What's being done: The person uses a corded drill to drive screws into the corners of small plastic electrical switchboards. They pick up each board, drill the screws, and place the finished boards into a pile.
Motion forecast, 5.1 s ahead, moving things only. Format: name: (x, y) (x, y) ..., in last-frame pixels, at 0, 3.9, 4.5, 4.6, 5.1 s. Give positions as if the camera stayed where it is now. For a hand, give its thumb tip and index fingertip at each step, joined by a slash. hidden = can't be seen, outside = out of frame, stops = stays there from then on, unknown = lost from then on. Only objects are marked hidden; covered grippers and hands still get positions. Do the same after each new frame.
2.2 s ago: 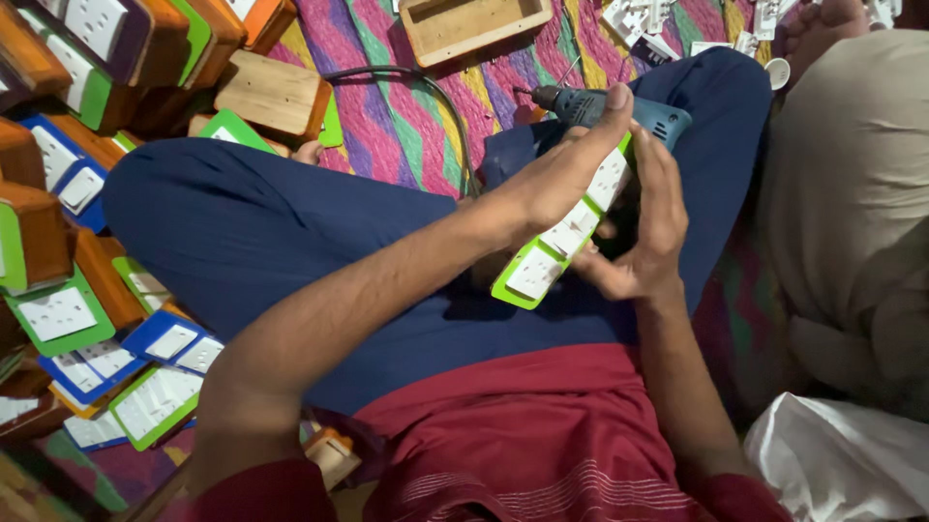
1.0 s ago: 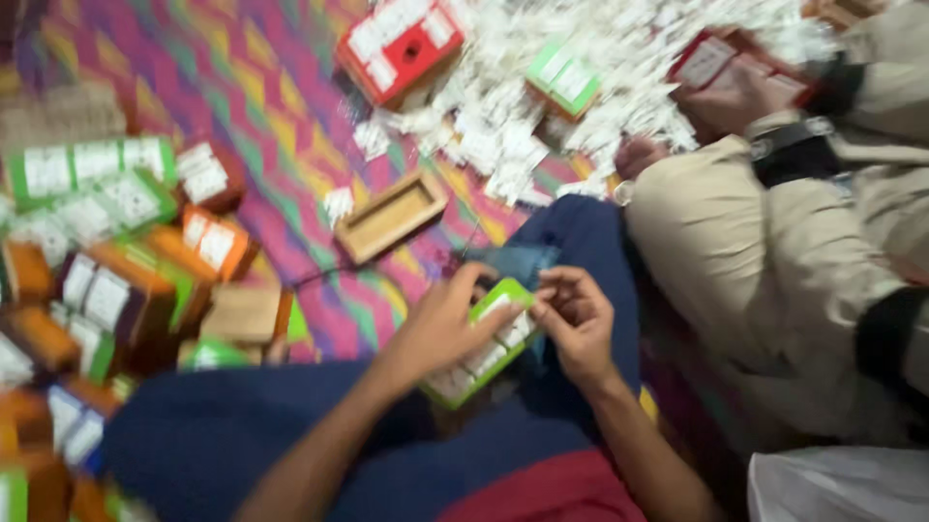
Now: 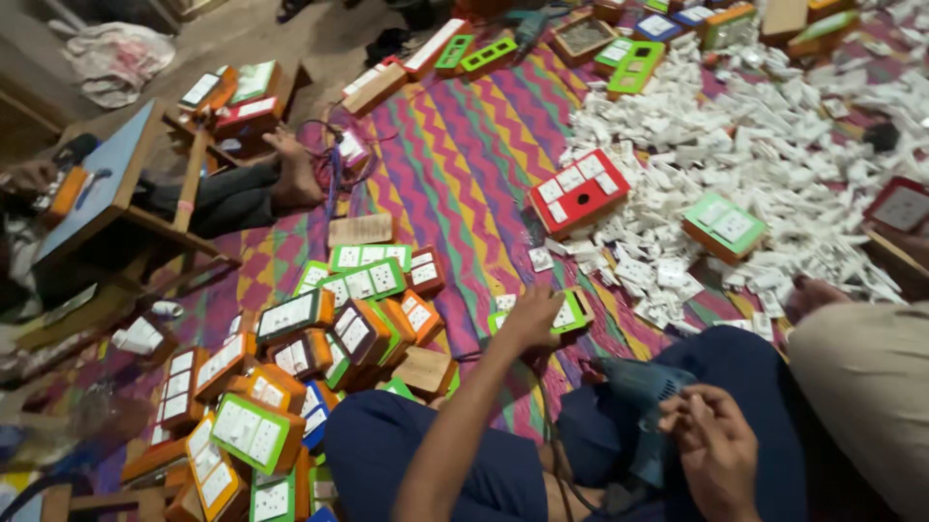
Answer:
left hand: (561, 334)/(563, 293) (507, 218)/(495, 202) (569, 249)/(537, 180) (565, 252)/(540, 180) (560, 262)/(533, 186)
right hand: (701, 401)/(687, 390) (661, 418)/(675, 409) (640, 470)/(671, 435) (639, 476)/(670, 435) (641, 466)/(658, 434)

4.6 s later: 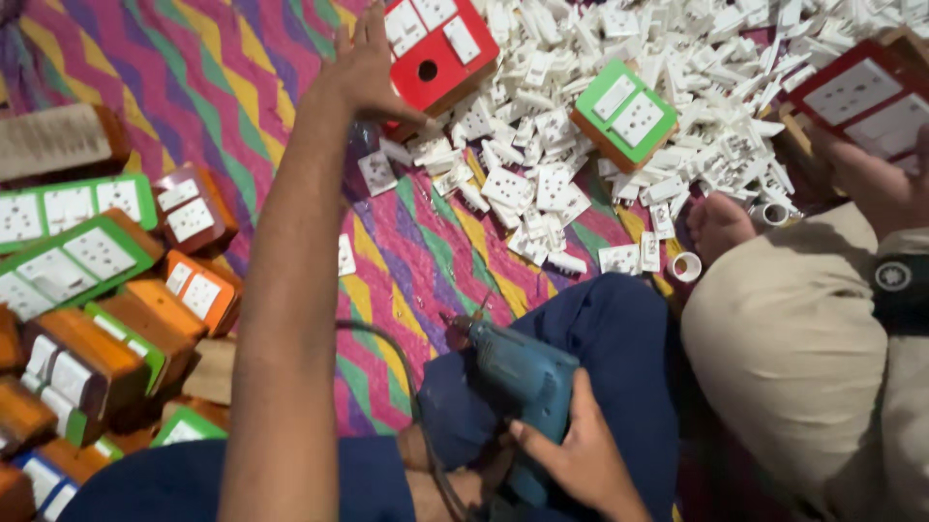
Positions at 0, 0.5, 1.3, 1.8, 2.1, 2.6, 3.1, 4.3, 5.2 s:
blue corded drill: (528, 377) (522, 359) (692, 317) (663, 315) (646, 300) (611, 321) (589, 329) (601, 325) (601, 326)
red switchboard faceplate: (433, 52) (413, 79) (416, 252) (395, 218) (389, 224) (447, 252) (448, 284) (455, 269) (463, 274)
wide wooden box: (443, 87) (425, 116) (419, 297) (398, 262) (359, 259) stops
left hand: (421, 128)/(370, 5) (414, 154)/(355, 26) (420, 304)/(369, 200) (406, 277)/(348, 186) (403, 241)/(344, 170) (464, 238)/(425, 200) (458, 251)/(447, 223) (463, 260)/(464, 222) (471, 267)/(470, 222)
right hand: (517, 426)/(548, 370) (519, 403)/(536, 360) (696, 407)/(672, 369) (676, 389)/(638, 356) (658, 372)/(625, 343) (613, 387)/(579, 330) (584, 394)/(561, 345) (602, 389)/(578, 334) (600, 370)/(577, 335)

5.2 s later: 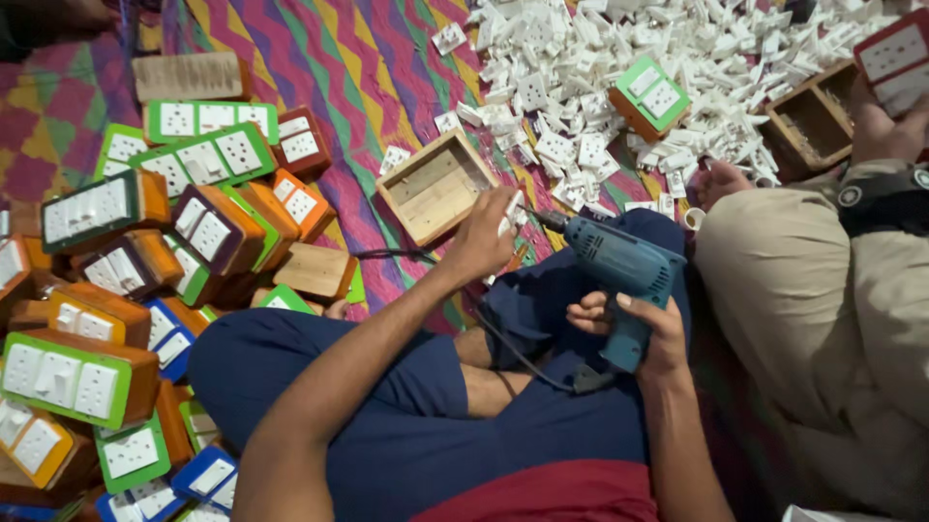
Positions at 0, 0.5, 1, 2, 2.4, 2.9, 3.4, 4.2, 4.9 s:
red switchboard faceplate: (509, 222) (512, 220) (516, 220) (492, 232) (493, 233) (491, 232) (491, 233) (491, 237) (491, 243)
left hand: (511, 226)/(514, 186) (513, 236)/(514, 183) (513, 234)/(521, 179) (502, 225)/(497, 197) (508, 223)/(506, 188) (500, 229)/(499, 194) (506, 227)/(501, 196) (485, 178)/(511, 209) (489, 180)/(516, 217)
right hand: (624, 298)/(602, 278) (639, 282)/(608, 279) (637, 280)/(616, 276) (613, 301)/(593, 273) (614, 299)/(594, 270) (610, 293)/(593, 274) (609, 295)/(590, 268) (611, 298)/(592, 270) (612, 305)/(594, 274)

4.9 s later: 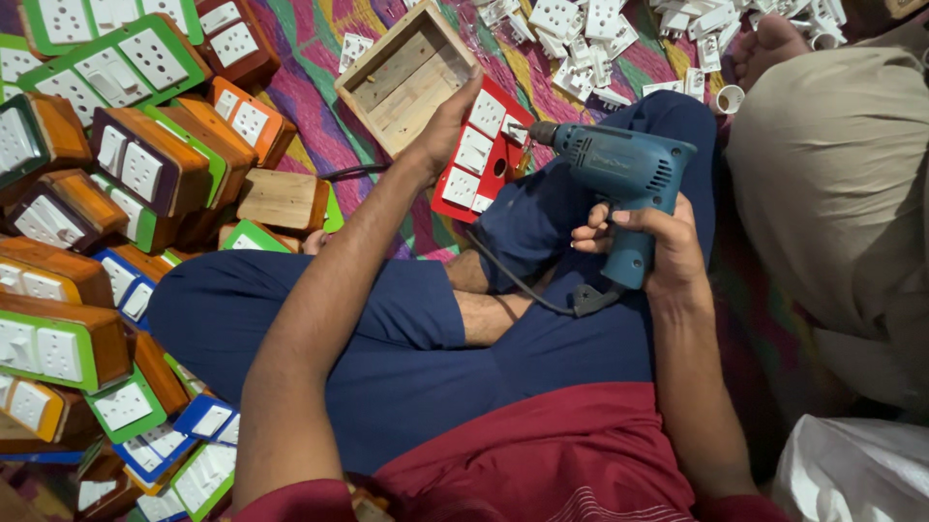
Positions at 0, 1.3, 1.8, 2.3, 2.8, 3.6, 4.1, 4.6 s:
blue corded drill: (627, 167) (615, 162) (607, 174) (612, 173) (582, 185) (599, 184) (593, 176) (581, 178)
red switchboard faceplate: (483, 148) (458, 149) (476, 139) (483, 128) (482, 122) (474, 129) (475, 131) (466, 139)
left hand: (475, 69)/(512, 113) (484, 128)/(474, 108) (472, 150)/(459, 113) (481, 146)/(463, 109) (464, 134)/(452, 99) (467, 140)/(452, 103) stops
right hand: (622, 214)/(603, 178) (619, 210)/(594, 179) (620, 238)/(590, 193) (625, 237)/(592, 191) (571, 250)/(557, 207) (600, 242)/(578, 203) (598, 232)/(575, 198) (578, 210)/(572, 203)

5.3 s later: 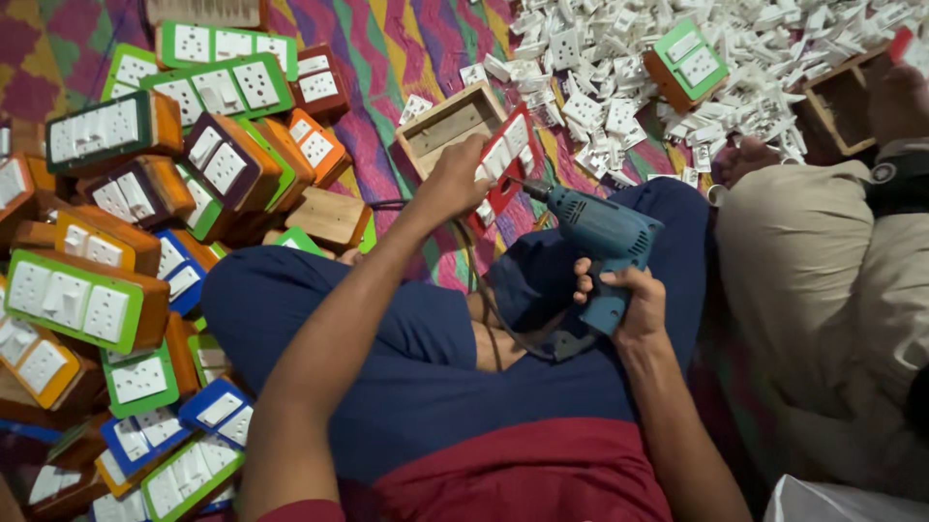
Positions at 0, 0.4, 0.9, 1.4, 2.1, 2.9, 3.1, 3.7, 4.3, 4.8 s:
left hand: (492, 184)/(488, 147) (499, 182)/(501, 151) (503, 186)/(504, 153) (514, 193)/(501, 162) (499, 196)/(498, 166) (496, 196)/(502, 169) (494, 195)/(501, 170) (495, 193)/(497, 165) (493, 183)/(485, 172) (484, 174)/(481, 181)
right hand: (612, 277)/(592, 240) (617, 283)/(595, 238) (619, 281)/(596, 238) (607, 275)/(593, 254) (604, 287)/(592, 255) (607, 279)/(588, 255) (605, 278)/(586, 255) (596, 271)/(580, 256) (610, 277)/(589, 253) (600, 282)/(582, 257)

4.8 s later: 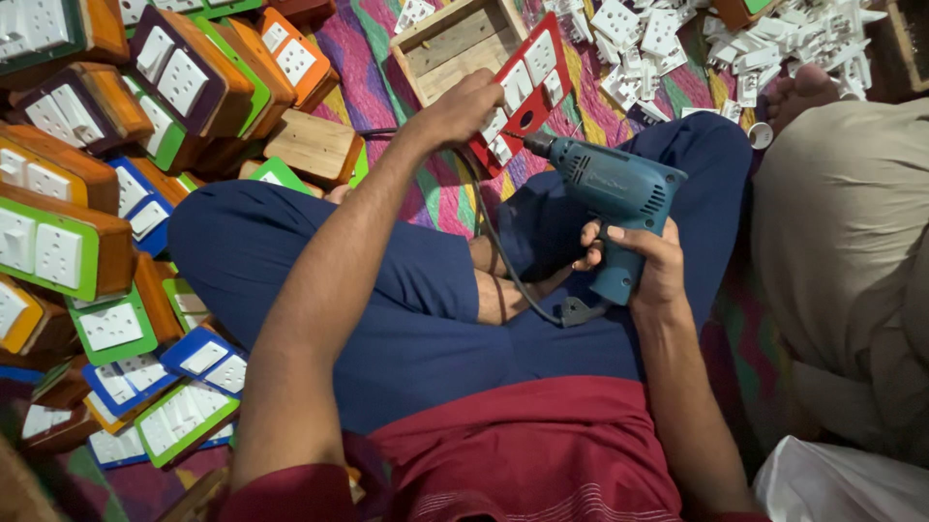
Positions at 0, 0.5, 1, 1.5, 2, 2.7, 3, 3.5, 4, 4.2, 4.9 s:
blue corded drill: (618, 188) (616, 186) (612, 188) (606, 191) (607, 196) (632, 185) (640, 184) (634, 189) (627, 192) stops
left hand: (491, 99)/(487, 106) (502, 93)/(494, 100) (508, 96)/(498, 103) (508, 75)/(493, 106) (511, 72)/(499, 106) (485, 120)/(486, 99) (513, 136)/(507, 104) (502, 135)/(487, 94) (493, 135)/(483, 101) stops
right hand: (616, 231)/(598, 201) (614, 229)/(595, 200) (610, 227)/(595, 205) (600, 233)/(582, 207) (596, 234)/(578, 219) (637, 244)/(607, 212) (641, 250)/(613, 220) (633, 260)/(615, 198) (620, 239)/(602, 214) (630, 229)/(601, 207) (626, 231)/(601, 206)

